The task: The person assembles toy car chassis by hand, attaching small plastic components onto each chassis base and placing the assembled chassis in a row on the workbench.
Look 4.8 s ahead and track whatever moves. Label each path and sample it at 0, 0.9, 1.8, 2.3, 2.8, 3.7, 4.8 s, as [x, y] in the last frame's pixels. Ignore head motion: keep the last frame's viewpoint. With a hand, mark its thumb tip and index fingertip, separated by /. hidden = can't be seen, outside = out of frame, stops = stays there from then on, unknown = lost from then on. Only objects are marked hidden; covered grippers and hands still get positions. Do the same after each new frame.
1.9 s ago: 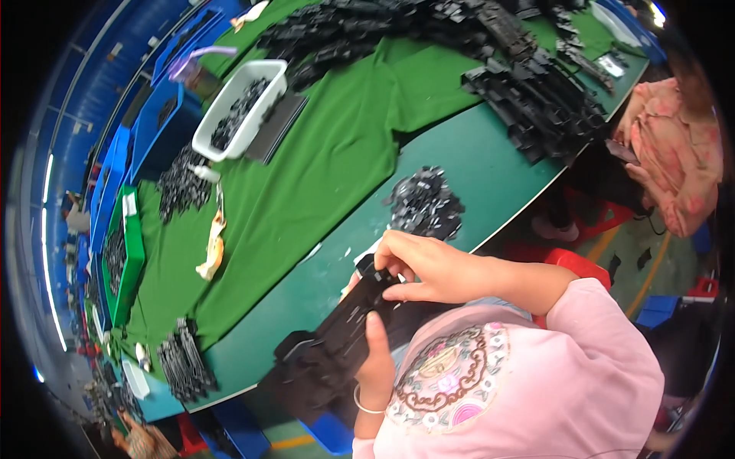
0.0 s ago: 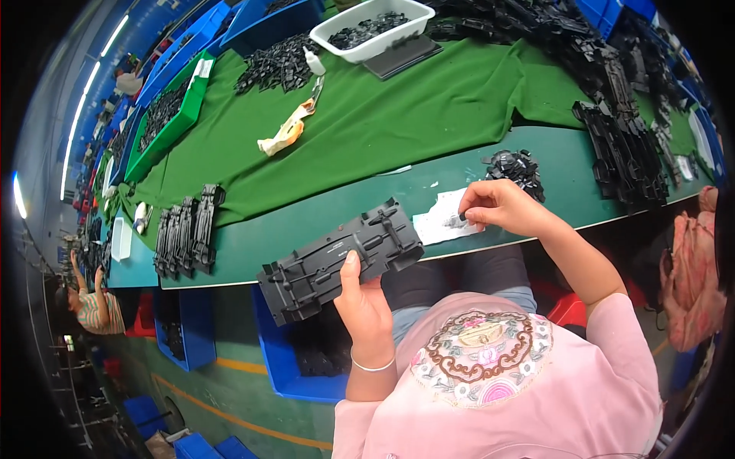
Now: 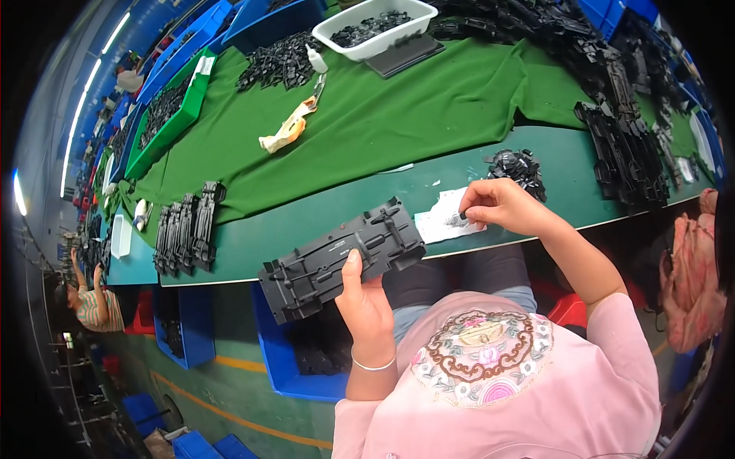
black toy car chassis: [342, 259] [347, 255] [383, 231] [381, 233] [384, 239] [387, 243] [196, 230]
small black plastic clip: [463, 215] [456, 212] [478, 214] [463, 226] [458, 226] [456, 224] hidden
left hand: [351, 258]/[343, 234] [366, 248]/[349, 222] [434, 223]/[406, 184] [434, 220]/[402, 180] [444, 219]/[397, 179] [445, 225]/[396, 182] [356, 245]/[340, 220]
right hand: [470, 215]/[466, 213] [472, 216]/[468, 210] [484, 222]/[483, 206] [470, 234]/[471, 222] [469, 237]/[468, 227] [461, 232]/[468, 223] [507, 179]/[490, 165]

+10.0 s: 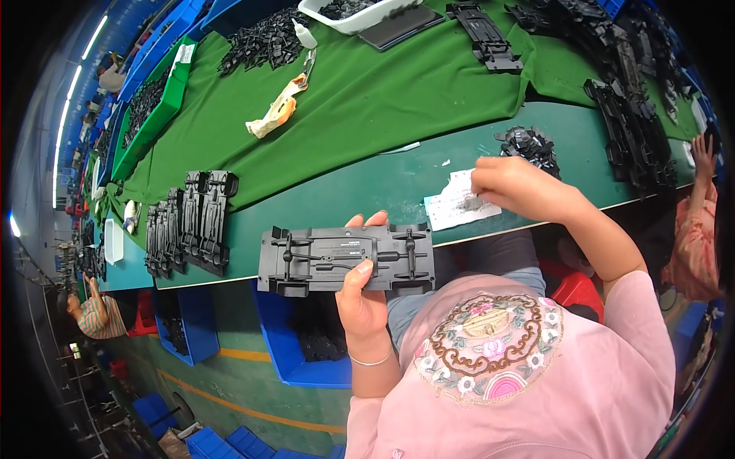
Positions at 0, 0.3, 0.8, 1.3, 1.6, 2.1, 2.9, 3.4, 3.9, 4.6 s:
black toy car chassis: [346, 258] [376, 247] [398, 252] [407, 255] [410, 253] [419, 263] [381, 239] [371, 232] [349, 251] [345, 255]
small black plastic clip: [475, 192] [497, 185] [496, 205] [481, 192] [481, 191] [481, 196] hidden hidden hidden hidden
small black plastic clip: hidden hidden hidden hidden hidden hidden [496, 137] [483, 172] [474, 203] [468, 203]
left hand: [367, 266]/[361, 218] [421, 256]/[390, 197] [485, 241]/[426, 177] [480, 238]/[439, 178] [480, 236]/[449, 178] [489, 244]/[452, 178] [445, 235]/[396, 188] [411, 229]/[386, 197] [407, 227]/[374, 195] [401, 231]/[367, 201]
right hand: [487, 197]/[485, 190] [501, 187]/[501, 177] [498, 215]/[503, 199] [487, 204]/[492, 189] [487, 201]/[492, 187] [487, 205]/[491, 192] [504, 140]/[505, 130] [491, 175]/[487, 167] [482, 203]/[476, 195] [475, 206]/[476, 198]

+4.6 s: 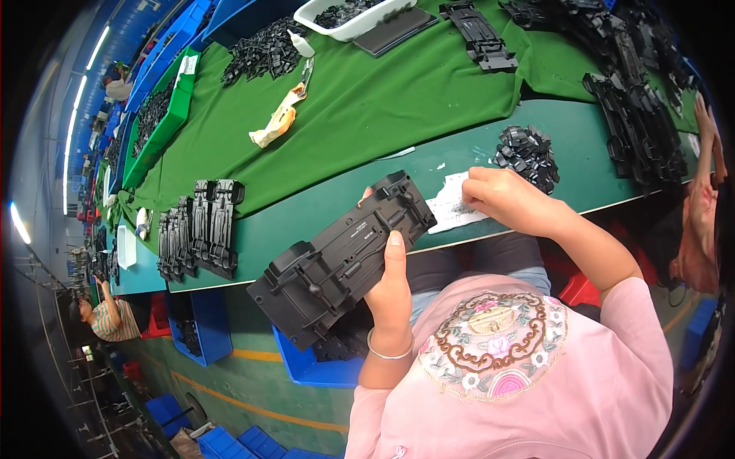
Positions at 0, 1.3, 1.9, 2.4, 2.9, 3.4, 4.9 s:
black toy car chassis: [342, 258] [380, 221] [383, 234] [383, 235] [393, 237] [291, 235] [253, 223]
black toy car chassis: [479, 36] [479, 36] [479, 36] [479, 36] [479, 36] [479, 36] [390, 211]
small black plastic clip: [465, 204] [459, 212] [454, 213] [453, 209] [448, 207] hidden hidden
left hand: [395, 234]/[363, 205] [428, 204]/[394, 167] [435, 213]/[399, 174] [428, 222]/[390, 174] [434, 225]/[391, 172] [296, 210]/[306, 188] [427, 218]/[418, 181]
right hand: [472, 206]/[473, 198] [472, 221]/[468, 207] [469, 221]/[467, 208] [463, 227]/[462, 212] [455, 211]/[463, 205] [494, 114]/[487, 84] [504, 137]/[507, 129]

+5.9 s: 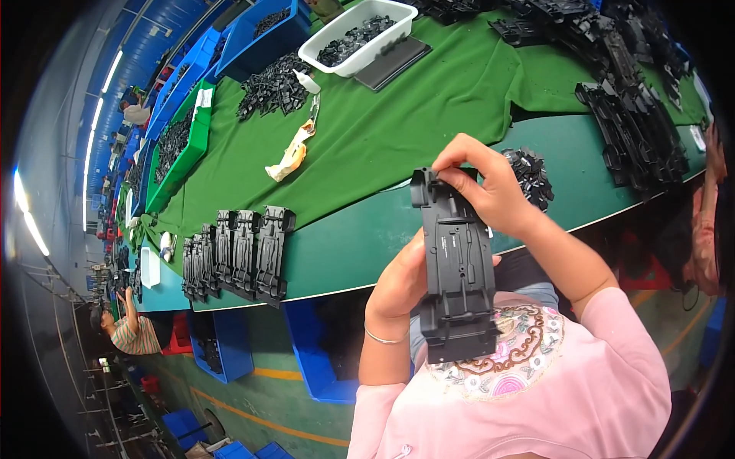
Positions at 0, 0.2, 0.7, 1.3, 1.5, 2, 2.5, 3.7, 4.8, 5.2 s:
black toy car chassis: [456, 264] [427, 251] [363, 247] [349, 257] [350, 259] [351, 263] [357, 261] [400, 274] [385, 257] [366, 254]
small black plastic clip: [434, 174] [460, 162] [463, 192] [477, 208] [465, 222] [463, 226] [467, 211] [461, 214] hidden hidden
left hand: [429, 242]/[462, 218] [432, 252]/[459, 234] [382, 245]/[391, 225] [369, 253]/[368, 233] [370, 255]/[368, 235] [371, 258]/[369, 237] [384, 256]/[374, 233] [466, 256]/[426, 209] [429, 257]/[403, 220] [410, 253]/[388, 231]
right hand: [444, 176]/[442, 169] [465, 164]/[467, 158] [470, 191]/[461, 189] [480, 205]/[478, 205] [474, 226]/[471, 217] [471, 228]/[475, 223] [473, 217]/[470, 205] [469, 221]/[466, 208] [511, 153]/[510, 147] [484, 164]/[483, 152]

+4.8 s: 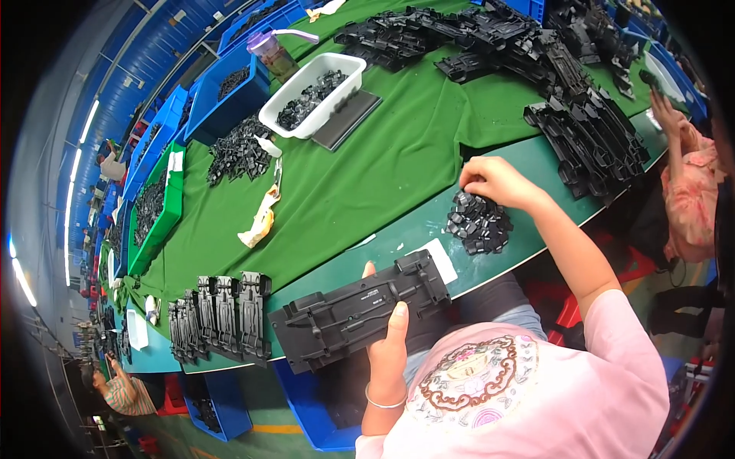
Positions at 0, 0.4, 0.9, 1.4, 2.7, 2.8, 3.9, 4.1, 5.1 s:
black toy car chassis: [361, 311] [344, 311] hidden hidden hidden hidden hidden hidden hidden
left hand: [401, 307]/[372, 275] [383, 305]/[361, 285] [369, 269]/[354, 250] [429, 205]/[416, 186] [519, 173]/[514, 168] [518, 172]/[512, 166] [515, 151]/[513, 154] [530, 133]/[529, 137] [486, 102]/[493, 108]
right hand: [469, 191]/[468, 185] [445, 206]/[443, 194] [438, 173]/[444, 168] [430, 144]/[440, 134] [406, 120]/[405, 117] [406, 120]/[405, 118] [383, 125]/[391, 122] [371, 127]/[376, 120] [510, 178]/[504, 182]

